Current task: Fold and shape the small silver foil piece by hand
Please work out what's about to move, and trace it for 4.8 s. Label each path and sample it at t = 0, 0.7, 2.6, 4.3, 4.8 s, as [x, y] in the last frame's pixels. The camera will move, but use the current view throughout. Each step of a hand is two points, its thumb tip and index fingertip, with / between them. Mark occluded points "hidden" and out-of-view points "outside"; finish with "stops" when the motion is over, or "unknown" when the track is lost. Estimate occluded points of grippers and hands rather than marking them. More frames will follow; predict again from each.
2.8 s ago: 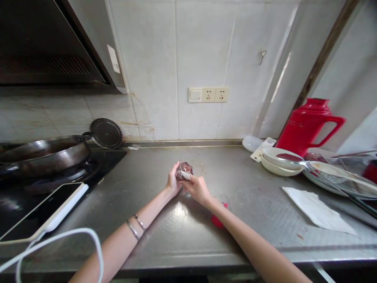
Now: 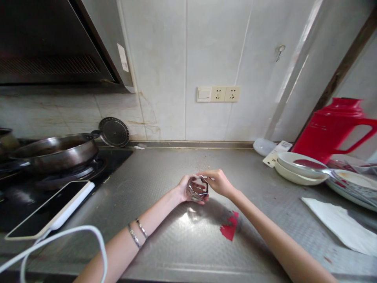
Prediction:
small folded white tissue: [201, 178] [208, 181] [199, 175] [194, 189] [196, 179]
right hand: [205, 177]/[195, 178] [213, 181]/[201, 178] [206, 178]/[197, 175] [203, 196]/[191, 189] [204, 184]/[194, 179]

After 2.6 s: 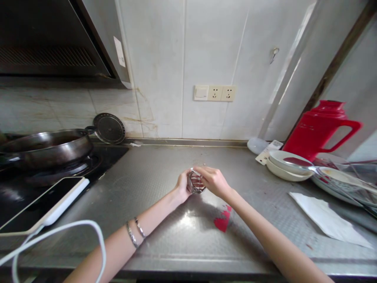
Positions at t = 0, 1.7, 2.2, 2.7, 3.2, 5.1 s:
small folded white tissue: [195, 171] [190, 184] [192, 175] [206, 176] [203, 180] [207, 173]
right hand: [201, 174]/[193, 171] [199, 191]/[187, 184] [200, 179]/[190, 175] [205, 177]/[199, 173] [206, 182]/[198, 177] [204, 172]/[197, 168]

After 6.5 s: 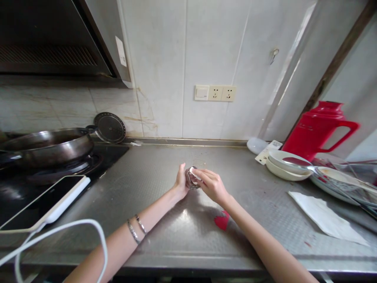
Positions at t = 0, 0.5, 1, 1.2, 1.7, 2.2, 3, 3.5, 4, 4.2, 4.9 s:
small shiny faceted glass cup: [192, 178] [187, 172] [190, 175] [191, 175] [198, 171] [199, 168] [189, 169] [192, 175] [193, 177] stops
small folded white tissue: [193, 173] [209, 168] [207, 180] [207, 181] [210, 171] [210, 171] [211, 170] [209, 163] [203, 165] [201, 168] [208, 166]
left hand: [186, 163]/[195, 171] [180, 162]/[191, 165] [183, 161]/[194, 167] [184, 161]/[196, 167] [190, 160]/[189, 155] [207, 181]/[193, 160] [197, 179]/[190, 160] [199, 188]/[193, 167] [201, 190]/[195, 168] stops
right hand: [198, 177]/[191, 172] [211, 168]/[209, 169] [200, 171]/[200, 180] [199, 171]/[200, 180] [203, 168]/[207, 177] [201, 169]/[205, 175] [213, 161]/[203, 165] [206, 167]/[206, 164] [206, 169]/[201, 167] [207, 172]/[199, 169] [213, 162]/[211, 163]

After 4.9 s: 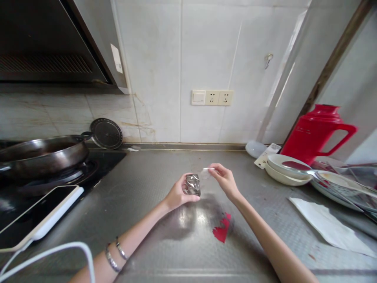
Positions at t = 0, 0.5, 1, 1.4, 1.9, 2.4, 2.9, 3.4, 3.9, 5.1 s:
small shiny faceted glass cup: [192, 185] [195, 187] [193, 185] [195, 187] [194, 186] [193, 185] [192, 185] [191, 185] [192, 188] [194, 192]
small folded white tissue: [205, 173] [203, 183] [208, 174] [200, 176] [199, 176] [198, 178] [197, 179] [197, 179] [193, 179] [195, 184]
right hand: [210, 169]/[209, 170] [203, 174]/[197, 172] [203, 175]/[204, 166] [202, 177]/[198, 175] [205, 180]/[198, 176] [204, 182]/[196, 178] [203, 185]/[196, 180] [201, 189]/[191, 184] [203, 186]/[193, 181] [204, 192]/[194, 187]

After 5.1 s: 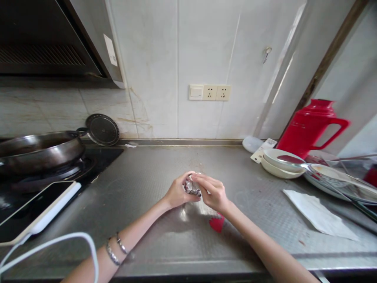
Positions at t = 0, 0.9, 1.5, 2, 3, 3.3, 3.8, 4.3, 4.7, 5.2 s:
small shiny faceted glass cup: [191, 186] [192, 179] [193, 183] [190, 180] [186, 178] [187, 177] [186, 175] [182, 174] [184, 174] [186, 173]
small folded white tissue: [191, 178] [193, 172] [193, 174] [191, 171] [191, 169] [190, 171] [190, 169] [190, 169] [191, 167] [198, 164]
left hand: [200, 200]/[197, 175] [200, 191]/[195, 175] [201, 195]/[198, 178] [198, 189]/[195, 175] [196, 186]/[193, 174] [195, 185]/[191, 172] [194, 183]/[190, 170] stops
right hand: [201, 185]/[191, 180] [203, 177]/[193, 171] [202, 180]/[193, 176] [199, 174]/[191, 171] [195, 178]/[184, 175] [197, 173]/[189, 171] [197, 172]/[189, 170] [192, 181]/[179, 178] [197, 179]/[182, 176] [203, 165]/[198, 164]

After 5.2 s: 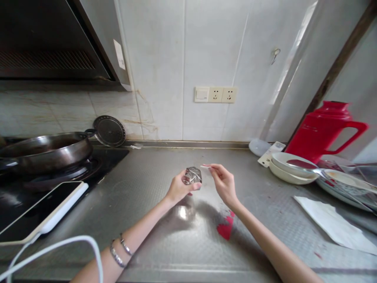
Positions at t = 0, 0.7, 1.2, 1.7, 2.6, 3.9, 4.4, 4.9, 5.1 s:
small shiny faceted glass cup: [193, 176] [194, 178] [195, 180] [195, 181] [198, 184] [193, 180] [193, 182] [194, 183] [197, 185]
small folded white tissue: [205, 167] [199, 176] [202, 172] [201, 173] [202, 175] [200, 179] [202, 174] stops
left hand: [200, 184]/[195, 174] [202, 184]/[197, 174] [202, 184]/[200, 175] [200, 182]/[200, 177] [203, 187]/[201, 181] [203, 193]/[192, 171] [204, 195]/[193, 173] [205, 194]/[194, 174] [207, 197]/[195, 175]
right hand: [210, 168]/[205, 167] [206, 180]/[199, 177] [207, 178]/[201, 175] [207, 179]/[201, 175] [205, 176]/[201, 175] [204, 173]/[198, 175] [202, 175]/[197, 173] [203, 181]/[195, 176] [205, 179]/[197, 175]

